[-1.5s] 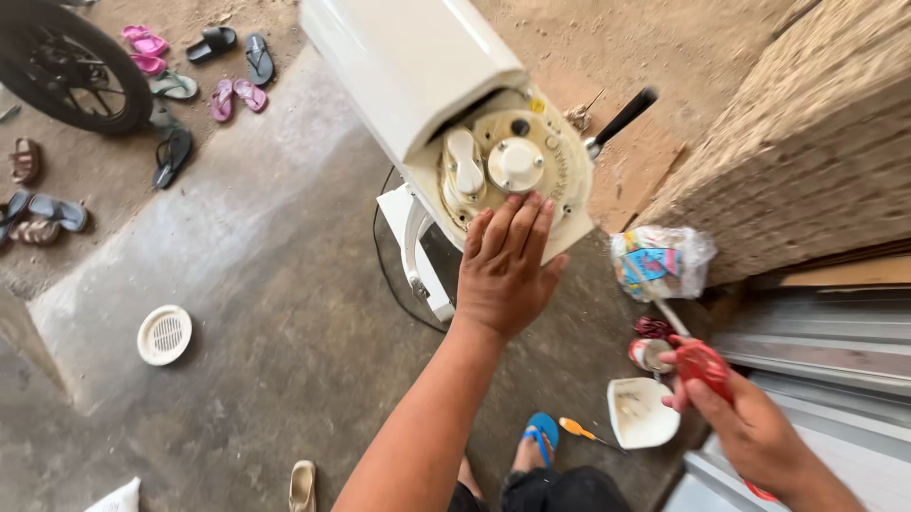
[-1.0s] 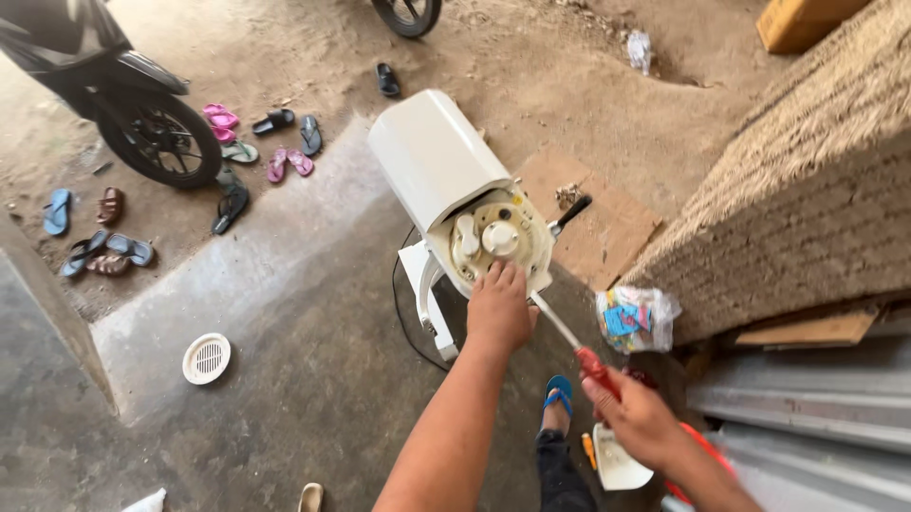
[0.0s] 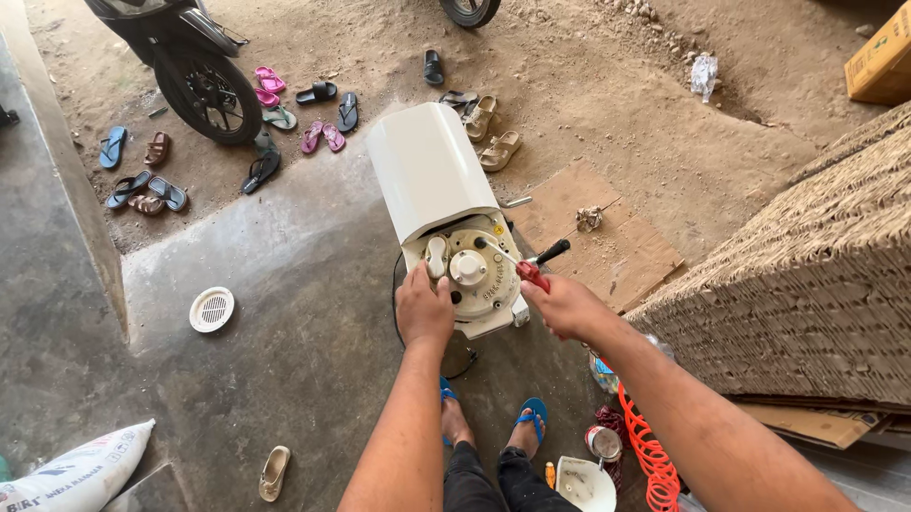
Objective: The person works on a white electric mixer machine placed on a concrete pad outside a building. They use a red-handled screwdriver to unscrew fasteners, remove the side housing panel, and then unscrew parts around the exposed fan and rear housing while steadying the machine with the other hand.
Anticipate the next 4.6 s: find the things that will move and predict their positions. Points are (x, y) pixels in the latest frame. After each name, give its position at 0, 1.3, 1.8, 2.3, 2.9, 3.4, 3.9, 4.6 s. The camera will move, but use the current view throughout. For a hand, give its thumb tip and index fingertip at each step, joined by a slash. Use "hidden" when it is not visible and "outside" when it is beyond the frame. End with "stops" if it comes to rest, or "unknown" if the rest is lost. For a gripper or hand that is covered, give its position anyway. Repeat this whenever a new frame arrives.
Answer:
red-handled air blow gun with coiled hose: (530, 273) (522, 258) (533, 303) (510, 270) (530, 313) (579, 330) (544, 317) (507, 250)
left hand: (445, 282)/(423, 262) (433, 259)/(435, 253) (433, 255)/(434, 240) (450, 242)/(435, 208) (453, 235)/(457, 231) (446, 251)/(436, 248) (456, 265)/(433, 245) (416, 290)/(392, 269)
right hand: (522, 287)/(532, 307) (509, 270)/(522, 275) (518, 310)/(532, 325) (501, 275)/(521, 285) (517, 318)/(534, 327) (571, 334)/(585, 351) (534, 327)/(551, 337) (500, 257)/(524, 269)

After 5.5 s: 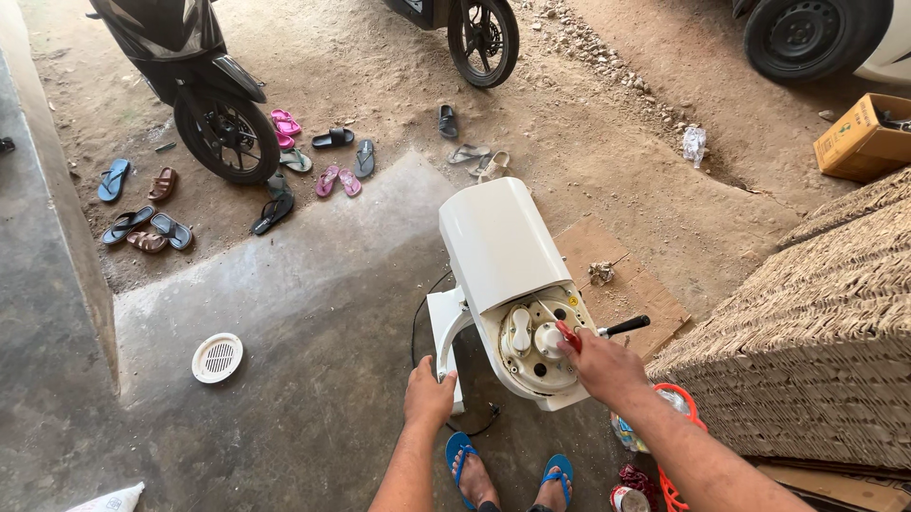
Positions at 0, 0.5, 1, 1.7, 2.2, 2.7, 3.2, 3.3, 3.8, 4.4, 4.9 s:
red-handled air blow gun with coiled hose: (568, 336) (578, 341) (548, 344) (576, 345) (589, 336) (599, 277) (633, 363) (637, 358) (643, 390) (664, 408) (674, 416)
left hand: (452, 371)/(425, 354) (438, 385)/(410, 370) (446, 382)/(419, 367) (452, 350)/(429, 333) (514, 274)/(501, 236) (502, 257)/(487, 227) (509, 272)/(464, 249) (515, 277)/(470, 253) (543, 323)/(514, 285) (589, 366)/(582, 323) (606, 352)/(603, 311)
right hand: (561, 342)/(583, 348) (573, 350)/(597, 359) (543, 354)/(570, 359) (565, 352)/(589, 361) (580, 336)/(594, 346) (586, 285)/(597, 307) (623, 367)/(641, 381) (628, 362)/(644, 379) (639, 395)/(646, 412) (656, 413)/(666, 438) (667, 416)/(666, 441)

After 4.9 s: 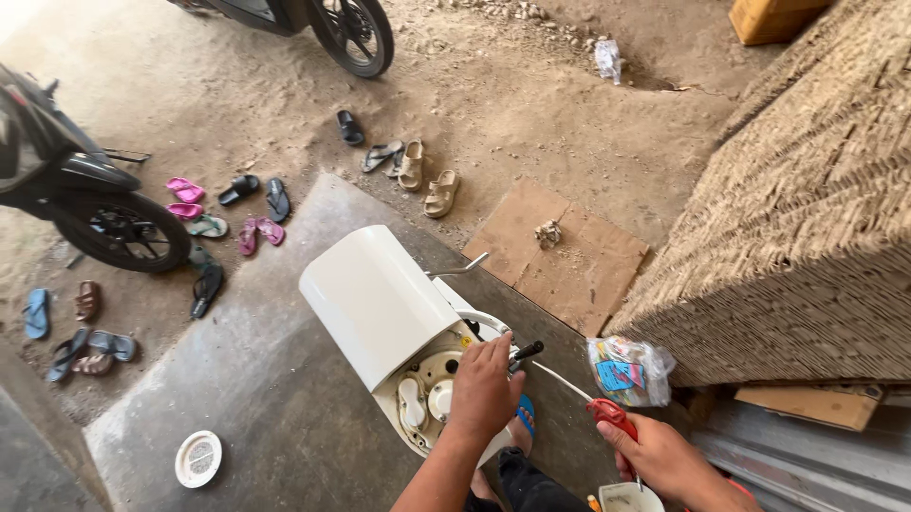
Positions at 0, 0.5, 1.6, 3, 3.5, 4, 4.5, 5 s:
white electric stand mixer: (403, 338) (406, 341) (419, 342) (379, 329) (367, 325) (374, 321) (359, 323) (360, 321)
red-handled air blow gun with coiled hose: (611, 417) (546, 386) (556, 432) (418, 471) (491, 426) (452, 242) (402, 204) (410, 210)
left hand: (521, 379)/(507, 334) (467, 356)/(472, 343) (365, 289)/(318, 276) (372, 249)/(333, 218) (401, 319)/(352, 279) (353, 378)/(305, 387) (339, 392)/(301, 421) (344, 389)/(301, 406)
right hand: (600, 424)/(611, 443) (537, 400)/(548, 408) (531, 432)/(548, 434) (408, 468)/(415, 446) (482, 447)/(499, 439) (444, 256)/(452, 256) (389, 221)/(397, 220) (401, 232)/(409, 225)

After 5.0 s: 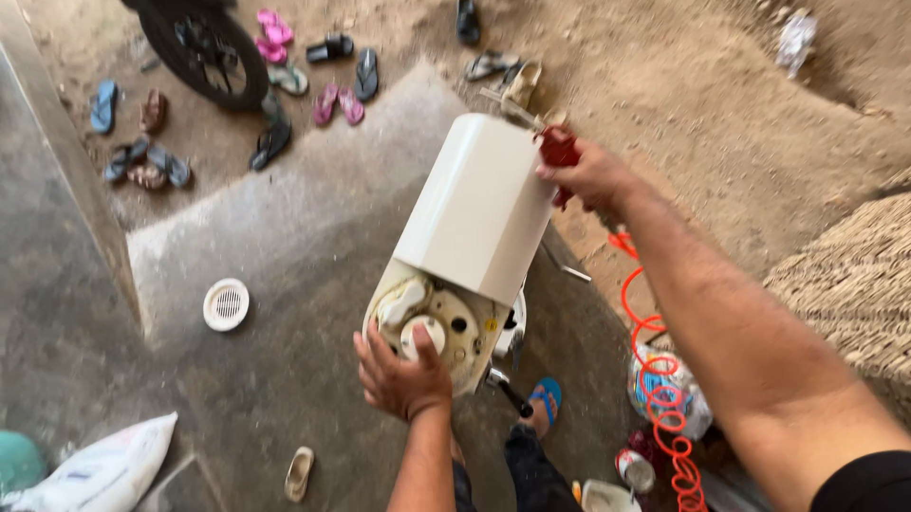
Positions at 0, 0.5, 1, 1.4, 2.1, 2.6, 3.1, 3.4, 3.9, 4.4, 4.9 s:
white electric stand mixer: (458, 256) (440, 280) (413, 326) (412, 315) (396, 320) (414, 326) (469, 307) (460, 274) (489, 308) (483, 302) (485, 298)
red-handled air blow gun with coiled hose: (558, 151) (582, 242) (569, 332) (574, 304) (542, 315) (552, 360) (621, 430) (631, 497) (597, 423) (578, 419) (577, 412)
left hand: (422, 324)/(368, 321) (362, 318)/(320, 290) (323, 318)/(286, 284) (305, 345)/(281, 349) (280, 350)/(280, 337) (307, 321)/(314, 307) (357, 265)/(363, 256) (366, 229)/(312, 215) (573, 348)/(558, 291) (581, 308)/(560, 275) (586, 315)/(573, 284)
right hand: (538, 173)/(546, 167) (557, 260)/(564, 249) (547, 350)/(553, 338) (552, 315)/(557, 309) (519, 328)/(521, 315) (534, 374)/(537, 348) (597, 433)/(607, 406) (614, 505)/(622, 481) (584, 441)/(589, 455) (572, 436)/(578, 430) (567, 428)/(576, 432)

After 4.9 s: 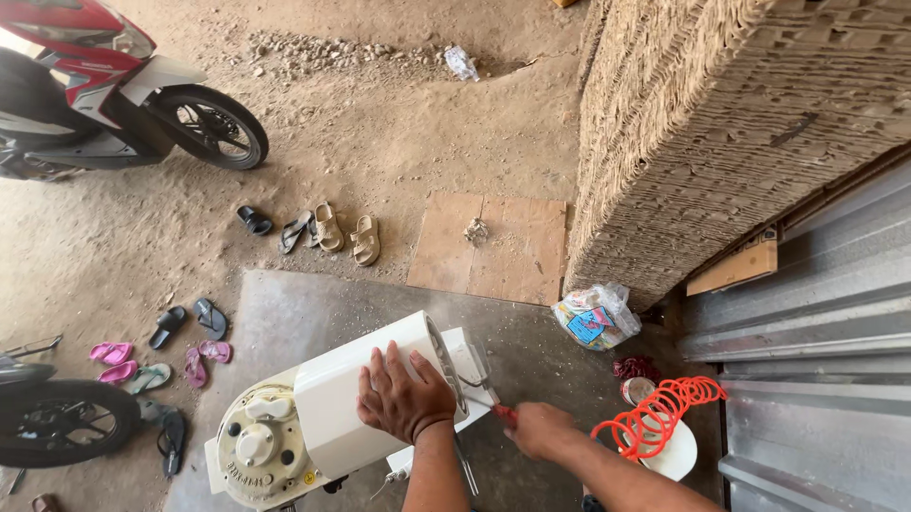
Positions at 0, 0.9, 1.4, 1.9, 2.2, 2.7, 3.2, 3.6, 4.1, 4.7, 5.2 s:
red-handled air blow gun with coiled hose: (505, 414) (548, 408) (536, 395) (498, 365) (485, 357) (516, 360) (561, 403) (547, 383) (528, 379) (499, 347) (510, 371)
left hand: (414, 356)/(392, 344) (496, 396)/(454, 366) (454, 400)/(416, 375) (442, 387)/(407, 359) (441, 389)/(407, 355) (445, 387)/(409, 349) (448, 391)/(412, 352) (450, 391)/(415, 351) (449, 391)/(415, 350) (452, 393)/(415, 349) (453, 412)/(417, 350)
right hand: (507, 432)/(520, 427) (552, 431)/(559, 417) (537, 415)/(542, 401) (498, 384)/(514, 378) (486, 376)/(499, 369) (510, 371)/(528, 370) (560, 417)/(579, 412) (542, 397)/(549, 393) (522, 395)/(535, 384) (491, 359)/(510, 356) (507, 391)/(531, 391)

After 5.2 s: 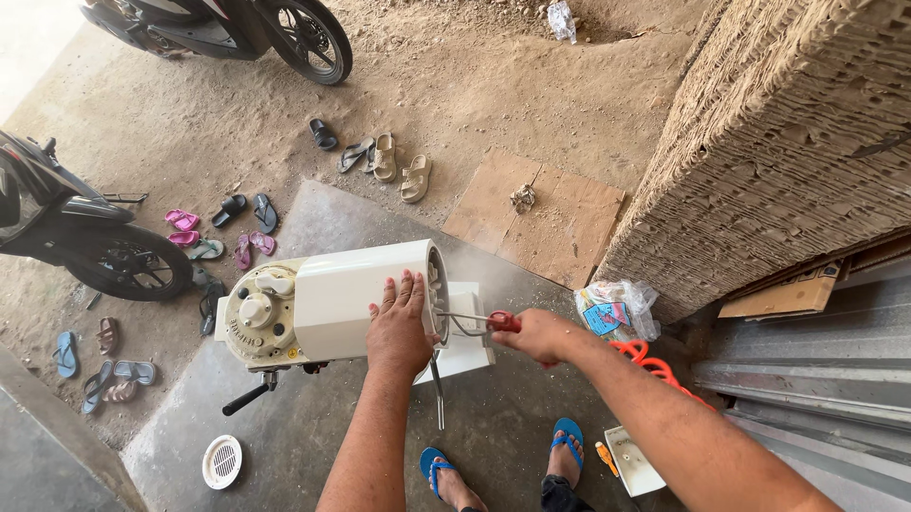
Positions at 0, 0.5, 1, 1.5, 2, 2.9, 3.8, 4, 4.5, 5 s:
red-handled air blow gun with coiled hose: (503, 323) (501, 324) (495, 334) (483, 339) (494, 328) (460, 327) (347, 352) (335, 346) (374, 383) (456, 340)
left hand: (435, 340)/(418, 273) (436, 341)/(419, 274) (437, 340)/(418, 274) (437, 341)/(418, 275) (438, 340)/(419, 276) (382, 310)/(338, 285) (319, 354)/(298, 325) (318, 351)/(299, 320) (319, 362)/(319, 337) (381, 313)/(352, 271)
right hand: (492, 338)/(517, 347) (491, 338)/(516, 353) (490, 351)/(517, 355) (478, 355)/(509, 365) (483, 342)/(507, 354) (453, 345)/(475, 341) (336, 366)/(370, 361) (321, 359)/(356, 350) (361, 397)/(389, 389) (433, 352)/(464, 345)

